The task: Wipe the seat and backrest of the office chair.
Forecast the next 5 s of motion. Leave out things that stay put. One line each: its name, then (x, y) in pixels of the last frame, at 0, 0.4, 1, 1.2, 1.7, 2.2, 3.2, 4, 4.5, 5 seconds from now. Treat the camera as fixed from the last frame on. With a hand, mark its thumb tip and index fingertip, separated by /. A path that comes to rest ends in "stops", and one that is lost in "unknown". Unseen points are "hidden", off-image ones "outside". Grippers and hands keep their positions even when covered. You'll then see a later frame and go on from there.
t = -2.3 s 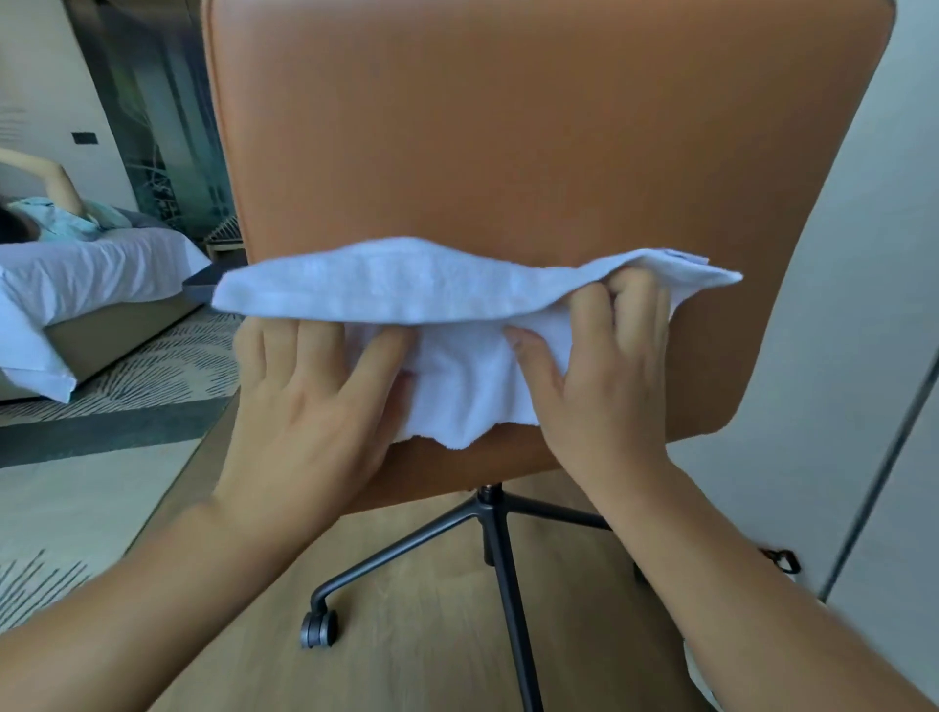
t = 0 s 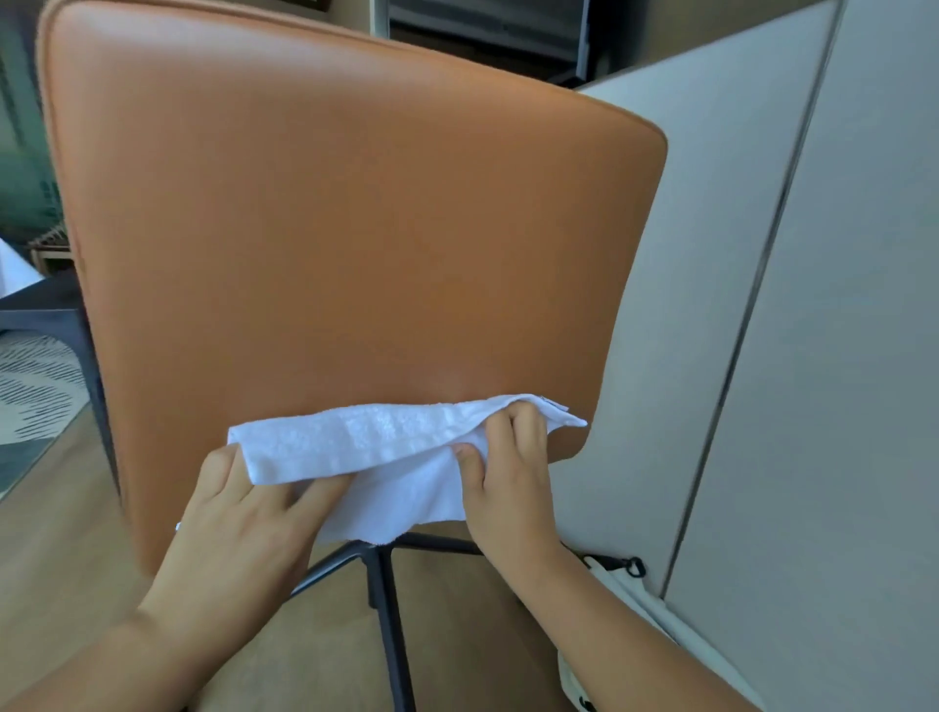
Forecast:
white cloth: (403, 458) (342, 408) (398, 247) (407, 379) (408, 567) (434, 641) hidden hidden outside outside
right hand: (471, 439)/(479, 438) (423, 394)/(432, 393) (484, 238)/(486, 230) (486, 371)/(478, 365) (472, 538)/(470, 487) (519, 619)/(516, 600) unknown

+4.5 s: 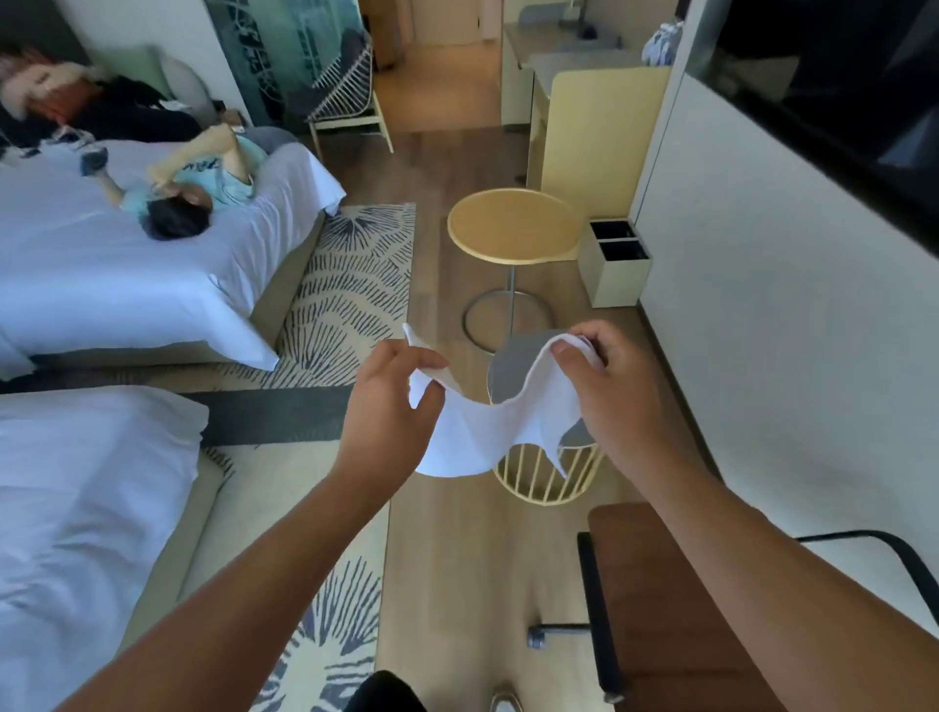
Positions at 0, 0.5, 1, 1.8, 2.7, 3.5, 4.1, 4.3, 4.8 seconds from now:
white cloth: (491, 426) (400, 232) (378, 155) (396, 79) (435, 24) outside outside outside outside
left hand: (428, 386)/(447, 365) (344, 195)/(342, 193) (333, 118)/(336, 122) (369, 55)/(370, 62) (428, 5)/(429, 10) outside outside outside outside
right hand: (563, 347)/(559, 346) (464, 185)/(467, 194) (429, 122)/(431, 129) (432, 60)/(432, 68) (459, 11)/(457, 20) outside outside outside outside

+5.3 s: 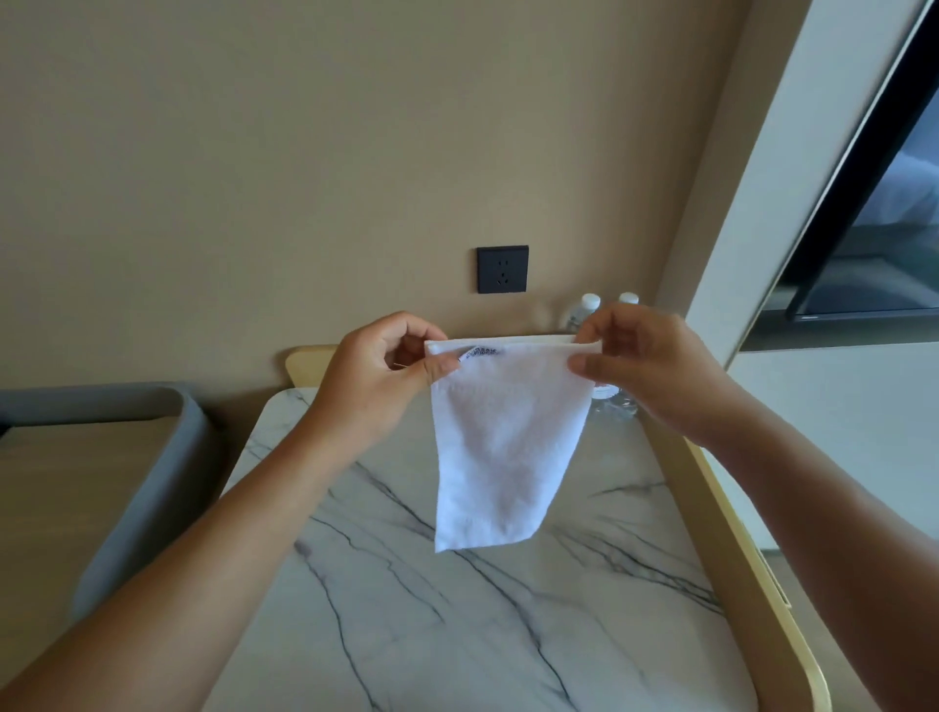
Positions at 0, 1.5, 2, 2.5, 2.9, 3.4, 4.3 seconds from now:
white cloth: (503, 436) (468, 532) (471, 563) (473, 566) (456, 538) (393, 492) (420, 405)
left hand: (457, 358)/(448, 351) (433, 491)/(430, 486) (437, 630)/(434, 620) (442, 538)/(440, 528) (416, 518)/(411, 510) (355, 512)/(365, 486) (405, 409)/(401, 386)
right hand: (575, 364)/(580, 349) (504, 480)/(508, 470) (507, 620)/(510, 604) (484, 536)/(489, 525) (484, 493)/(492, 486) (429, 499)/(416, 470) (445, 402)/(442, 380)

